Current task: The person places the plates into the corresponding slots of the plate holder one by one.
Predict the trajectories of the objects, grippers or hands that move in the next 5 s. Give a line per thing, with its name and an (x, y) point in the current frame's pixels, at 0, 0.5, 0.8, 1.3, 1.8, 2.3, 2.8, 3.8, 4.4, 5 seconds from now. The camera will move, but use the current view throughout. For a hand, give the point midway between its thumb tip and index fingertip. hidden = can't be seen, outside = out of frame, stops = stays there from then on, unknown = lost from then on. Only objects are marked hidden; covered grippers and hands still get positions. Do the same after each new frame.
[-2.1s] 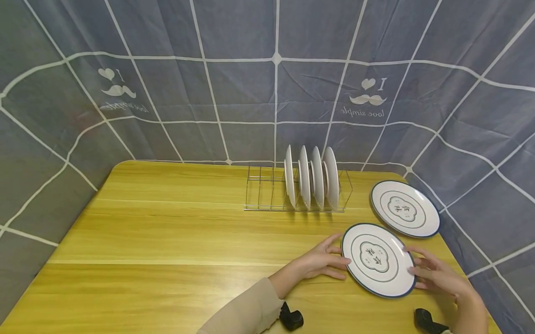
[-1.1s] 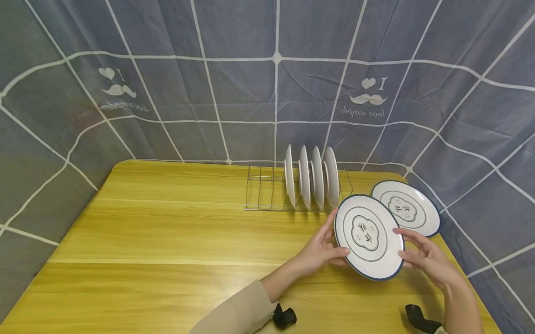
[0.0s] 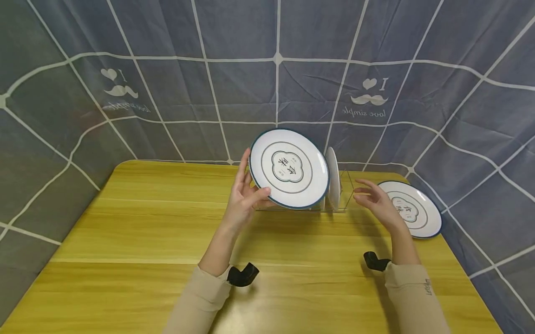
white plate with blue rim: (288, 169) (251, 153) (245, 156) (263, 161) (276, 165) (278, 175) stops
left hand: (255, 170) (220, 157) (221, 159) (252, 161) (273, 166) (279, 175) (279, 177) (340, 223) (357, 223) (362, 220)
right hand: (353, 188) (345, 184) (345, 185) (344, 185) (345, 185) (344, 185) (345, 185) (422, 199) (443, 218) (424, 226)

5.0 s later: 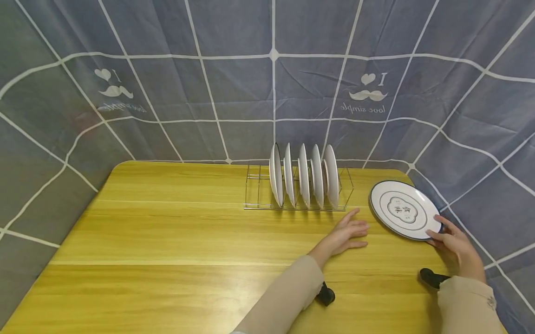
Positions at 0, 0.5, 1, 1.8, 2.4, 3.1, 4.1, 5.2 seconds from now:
larger white plate with blue rim: (405, 211) (395, 223) (398, 220) (379, 192) (336, 174) (265, 151) (232, 154) (263, 170)
left hand: (362, 218) (365, 223) (368, 223) (351, 198) (305, 185) (232, 166) (217, 164) (265, 179)
right hand: (425, 223) (418, 234) (421, 234) (406, 206) (371, 180) (348, 174) (344, 180) (344, 181)

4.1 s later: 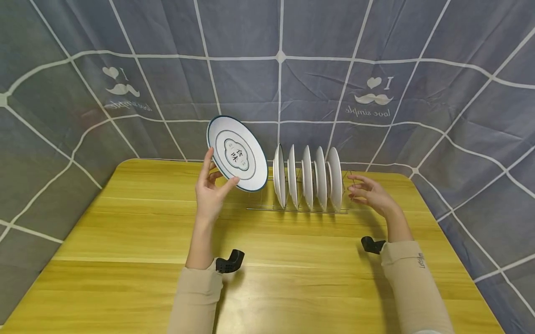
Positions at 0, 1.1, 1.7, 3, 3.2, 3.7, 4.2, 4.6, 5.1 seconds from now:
white plate with blue rim: (279, 176) (279, 176) (279, 176) (268, 164) (264, 163) (264, 163) (264, 163) (264, 163) (271, 157)
larger white plate with blue rim: (237, 154) (268, 171) (268, 172) (258, 153) (256, 153) (256, 153) (256, 153) (256, 153) (266, 146)
wire rack with plates: (301, 189) (301, 189) (301, 189) (292, 193) (289, 194) stops
left hand: (221, 164) (269, 179) (268, 181) (240, 162) (237, 159) (247, 175) (308, 216) (314, 222) (299, 229)
right hand: (347, 183) (347, 184) (347, 183) (326, 214) (319, 219) (334, 205) (331, 202) (328, 204) (320, 221)

